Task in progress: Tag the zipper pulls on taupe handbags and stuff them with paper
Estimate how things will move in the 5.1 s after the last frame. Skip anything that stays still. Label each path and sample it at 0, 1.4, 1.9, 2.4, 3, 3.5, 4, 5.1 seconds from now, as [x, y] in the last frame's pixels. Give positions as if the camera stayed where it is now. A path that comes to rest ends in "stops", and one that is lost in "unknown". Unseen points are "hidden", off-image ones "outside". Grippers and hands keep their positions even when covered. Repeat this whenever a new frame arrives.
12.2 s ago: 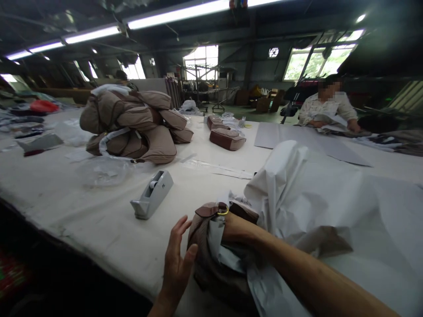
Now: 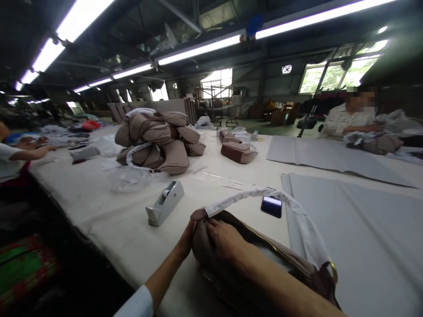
taupe handbag with white-wrapped handle: [254, 269] hidden [255, 265] [261, 287] [255, 280] [262, 289] [258, 289] [260, 284]
large white stuffing paper: [278, 262] hidden [253, 249] [259, 266] [255, 264] [235, 250] hidden hidden

